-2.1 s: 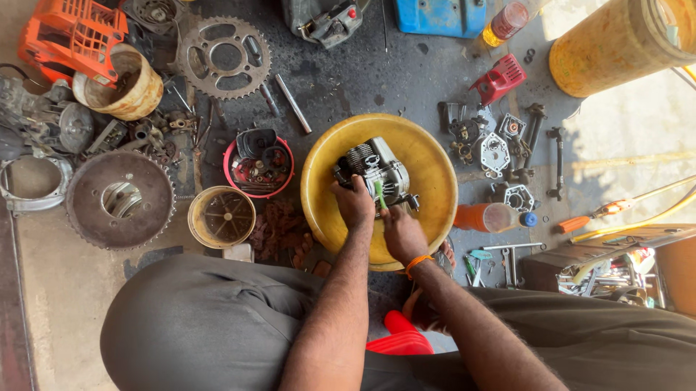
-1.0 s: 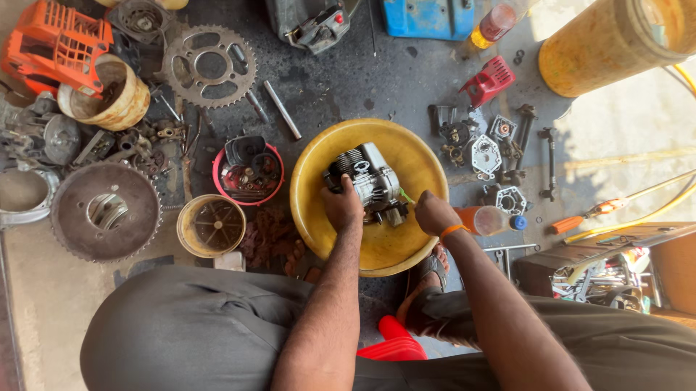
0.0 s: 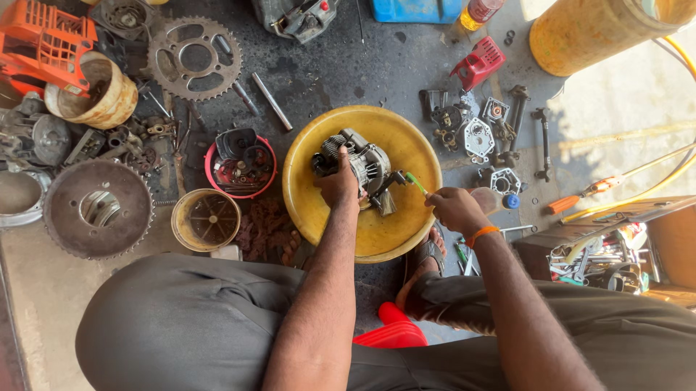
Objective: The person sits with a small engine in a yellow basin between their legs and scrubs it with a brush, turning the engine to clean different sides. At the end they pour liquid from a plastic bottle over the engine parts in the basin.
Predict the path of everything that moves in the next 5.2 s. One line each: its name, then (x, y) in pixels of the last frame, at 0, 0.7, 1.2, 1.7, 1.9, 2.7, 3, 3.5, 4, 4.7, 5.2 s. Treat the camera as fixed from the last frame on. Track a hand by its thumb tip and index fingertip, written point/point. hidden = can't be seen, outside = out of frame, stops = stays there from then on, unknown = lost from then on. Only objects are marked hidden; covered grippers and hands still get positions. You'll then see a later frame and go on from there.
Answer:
green toothbrush: (418, 185) (370, 191) (366, 184) (372, 188) (366, 188) (364, 182) (364, 184) (364, 188) (374, 189) stops
left hand: (343, 149)/(318, 180) (345, 156)/(317, 175) (337, 162)/(318, 185) (356, 159)/(318, 178) (347, 156)/(320, 173) (347, 151)/(318, 165) (348, 156)/(316, 173) (350, 155)/(316, 170) (359, 157)/(329, 172) (353, 159)/(321, 174) (357, 152)/(326, 170)
right hand: (429, 195)/(428, 205) (376, 204)/(371, 213) (372, 193)/(366, 206) (374, 195)/(367, 207) (371, 196)/(366, 208) (367, 186)/(367, 199) (366, 171)/(368, 182) (367, 184)/(364, 197) (375, 191)/(379, 201) stops

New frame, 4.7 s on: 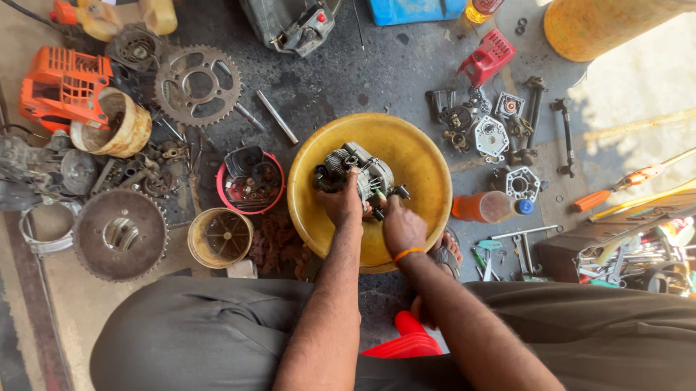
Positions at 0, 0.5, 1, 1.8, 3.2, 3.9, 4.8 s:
left hand: (356, 170)/(327, 186) (360, 163)/(332, 181) (363, 166)/(341, 184) (365, 168)/(339, 188) (365, 166)/(334, 182) (348, 162)/(318, 175) (360, 158)/(320, 177)

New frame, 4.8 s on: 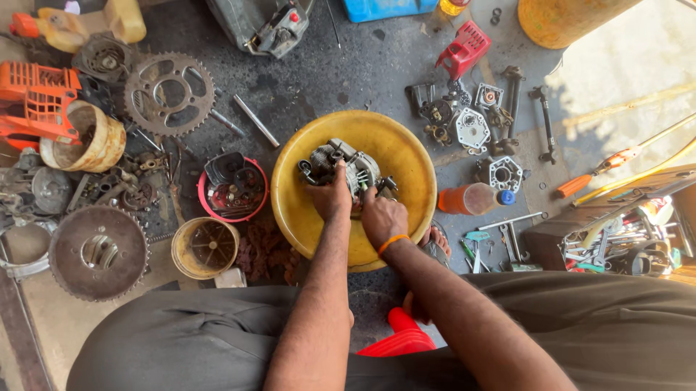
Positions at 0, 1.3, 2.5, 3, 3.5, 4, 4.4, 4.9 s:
small metal engine: (343, 171) (346, 172) (339, 177) (349, 183) (345, 189) (354, 179) stops
green toothbrush: (363, 188) (377, 189) (384, 165) (389, 195) (394, 186) (397, 180) (372, 204) (383, 207)
left hand: (343, 158)/(304, 180) (352, 166)/(322, 180) (323, 165)/(314, 175) (352, 171)/(322, 171) (336, 171)/(305, 187) (327, 160)/(326, 165) (321, 161)/(324, 173) (319, 155)/(316, 165)
right hand: (369, 203)/(373, 199) (378, 182)/(369, 196) (398, 180)/(397, 177) (398, 213)/(393, 208) (406, 199)/(405, 210) (410, 195)/(412, 196) (391, 209)/(397, 208) (398, 206)/(405, 207)

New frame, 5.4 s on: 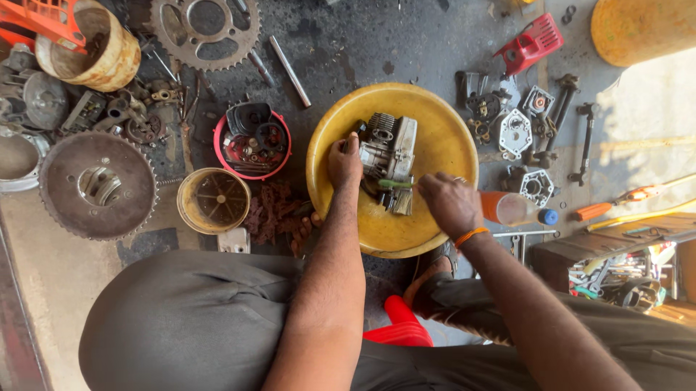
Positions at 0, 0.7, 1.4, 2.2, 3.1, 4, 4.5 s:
small metal engine: (384, 155) (385, 155) (378, 152) (375, 152) (377, 150) (387, 148) (369, 138)
green toothbrush: (398, 185) (401, 176) (415, 192) (414, 166) (396, 195) (406, 211) (412, 221)
left hand: (355, 133)/(350, 143) (354, 134)/(351, 147) (366, 149)/(352, 185) (368, 140)/(371, 170) (372, 133)/(357, 147) (351, 134)/(379, 136) (322, 142)/(362, 124)
right hand: (418, 186)/(425, 186) (420, 189)/(429, 190) (428, 197)/(437, 197) (430, 175)/(438, 179) (415, 196)/(425, 198) (413, 195)/(416, 199) (380, 202)/(399, 176)

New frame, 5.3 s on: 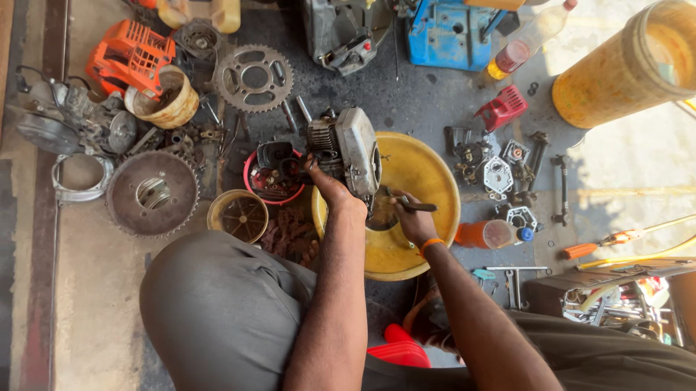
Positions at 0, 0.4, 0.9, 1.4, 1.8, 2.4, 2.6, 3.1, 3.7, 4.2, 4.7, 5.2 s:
small metal engine: (343, 151) (352, 157) (377, 158) (377, 178) (382, 177) (370, 165) (370, 166) (369, 165) (380, 162) (377, 162) (387, 165) (388, 167)
dark-handled paintbrush: (411, 206) (407, 206) (452, 197) (438, 211) (420, 223) (430, 221) (406, 233) (427, 225) (413, 243) (459, 196) (474, 186) (455, 188)
left hand: (308, 158)/(331, 144) (312, 159)/(338, 149) (345, 154)/(374, 143) (343, 160)/(373, 159) (346, 161)/(380, 160) (339, 163)/(365, 147) (338, 164)/(356, 145) (334, 171)/(363, 149) (344, 162)/(384, 150) (342, 159)/(381, 145) (346, 169)/(381, 152) (348, 169)/(380, 152)
right hand: (392, 201)/(393, 193) (388, 217)/(387, 220) (417, 183)/(417, 169) (412, 190)/(403, 177) (415, 193)/(403, 179) (416, 205)/(412, 189) (400, 209)/(396, 195) (412, 213)/(411, 197) (399, 225)/(393, 205) (435, 189)/(434, 180) (436, 179)/(435, 177) (436, 182)/(433, 188)

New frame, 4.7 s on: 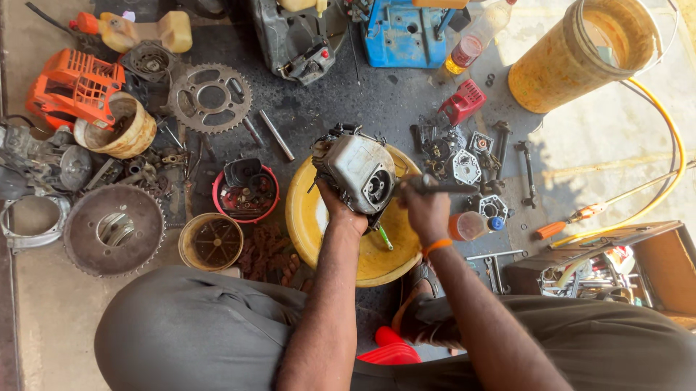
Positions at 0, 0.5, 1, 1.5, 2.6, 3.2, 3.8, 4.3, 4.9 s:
small metal engine: (357, 172) (358, 173) (343, 173) (317, 166) (334, 155) (344, 159) (340, 161) (333, 152) (334, 142)
dark-handled paintbrush: (437, 188) (420, 192) (406, 185) (371, 216) (373, 224) (400, 234) (391, 246) (367, 235) (420, 206)
left hand: (316, 180)/(349, 159) (318, 180)/(349, 159) (309, 175)/(339, 153) (280, 176)/(312, 150) (297, 159)/(323, 137) (311, 163)/(338, 144) (307, 164)/(334, 146) (294, 160)/(319, 142) (308, 149)/(329, 137)
right hand: (405, 181)/(404, 178) (406, 183)/(404, 189) (388, 182)/(388, 179) (364, 216)/(366, 213) (378, 221)/(371, 201) (381, 222)/(372, 204) (380, 220)/(371, 204) (368, 234)/(362, 220) (380, 200)/(376, 185)

